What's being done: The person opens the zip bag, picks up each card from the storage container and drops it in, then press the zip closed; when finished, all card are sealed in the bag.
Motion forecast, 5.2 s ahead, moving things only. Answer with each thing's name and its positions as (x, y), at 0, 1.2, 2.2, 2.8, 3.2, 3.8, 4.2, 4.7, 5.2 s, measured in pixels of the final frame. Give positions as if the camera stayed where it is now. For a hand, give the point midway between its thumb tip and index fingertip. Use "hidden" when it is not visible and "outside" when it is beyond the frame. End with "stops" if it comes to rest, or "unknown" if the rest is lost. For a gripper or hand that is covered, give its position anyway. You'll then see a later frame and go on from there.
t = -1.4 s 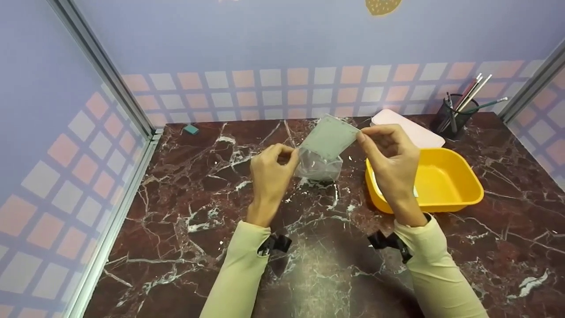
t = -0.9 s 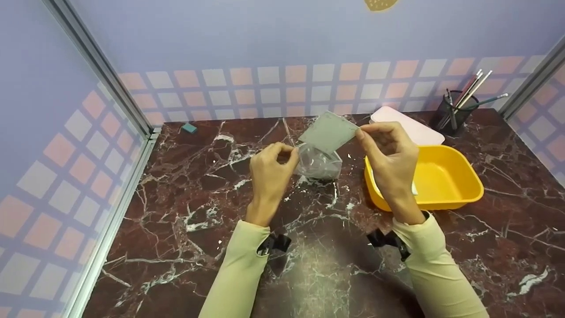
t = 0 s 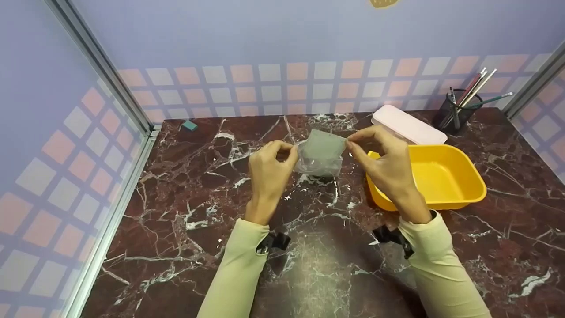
pale square card: (322, 148) (317, 160) hidden hidden hidden hidden hidden hidden hidden
right hand: (346, 139) (334, 150) (369, 136) (379, 152) (380, 161) (378, 167) (374, 172) (379, 172) (379, 166)

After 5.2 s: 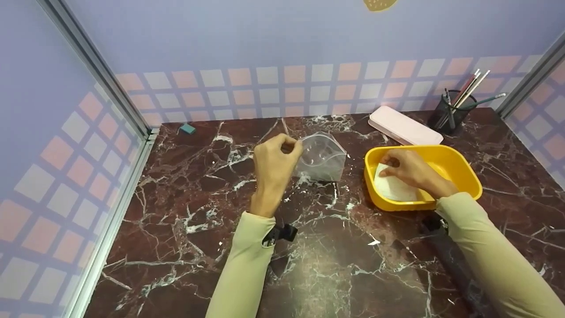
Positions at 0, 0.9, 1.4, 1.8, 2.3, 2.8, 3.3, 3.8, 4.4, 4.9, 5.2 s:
pale square card: (394, 181) (385, 150) (373, 135) (353, 121) (331, 130) (327, 145) (323, 154) (322, 158) stops
right hand: (377, 167) (391, 133) (390, 122) (382, 113) (357, 121) (347, 133) (340, 142) (338, 145) (335, 146) (331, 146) (336, 144)

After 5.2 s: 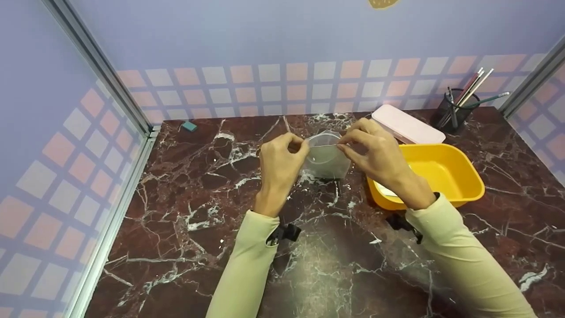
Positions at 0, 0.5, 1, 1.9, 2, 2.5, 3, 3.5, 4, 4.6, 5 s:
right hand: (338, 142) (341, 145) (348, 144) (380, 159) (380, 160) (380, 168) stops

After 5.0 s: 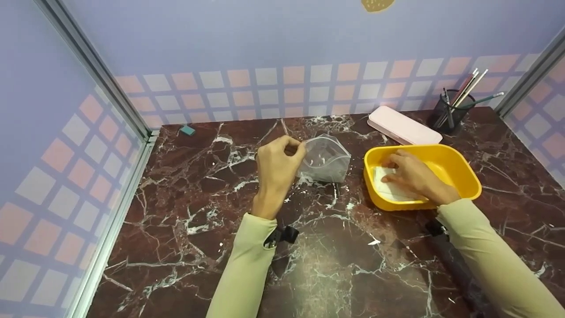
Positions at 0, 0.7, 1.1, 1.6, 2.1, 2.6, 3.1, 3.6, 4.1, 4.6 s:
pale square card: (388, 179) (397, 164) (385, 145) (363, 134) (339, 135) (331, 146) (324, 159) (323, 162) hidden hidden
right hand: (379, 170) (392, 144) (393, 130) (388, 124) (367, 125) (353, 134) (340, 146) (339, 149) (347, 145) (374, 146)

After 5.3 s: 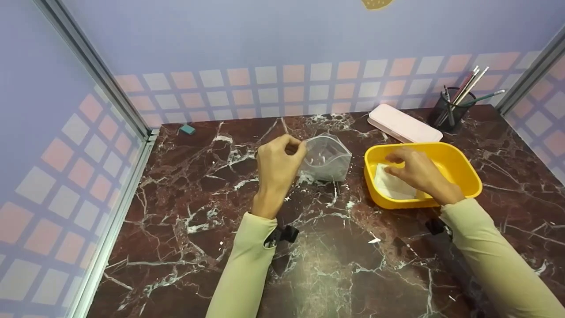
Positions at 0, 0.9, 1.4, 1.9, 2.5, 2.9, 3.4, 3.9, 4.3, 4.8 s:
pale square card: (394, 181) (389, 181) (389, 179) (393, 176) (380, 155) (362, 140) (351, 127) hidden (322, 139) (319, 156)
right hand: (382, 161) (382, 171) (384, 166) (386, 156) (385, 137) (381, 127) (377, 119) (367, 121) (351, 130) (339, 145)

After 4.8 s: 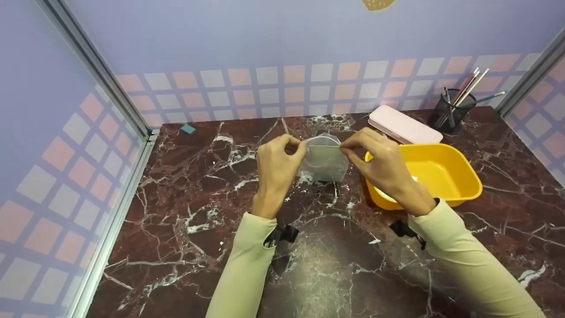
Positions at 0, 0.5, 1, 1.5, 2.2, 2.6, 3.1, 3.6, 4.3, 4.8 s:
pale square card: (392, 184) (392, 184) (392, 184) (392, 184) (392, 184) (392, 184) (391, 184) (392, 182) (403, 173) (393, 157)
right hand: (340, 145) (338, 148) (347, 146) (369, 146) (383, 157) (383, 166) (381, 173) (384, 168) (392, 151) (391, 138)

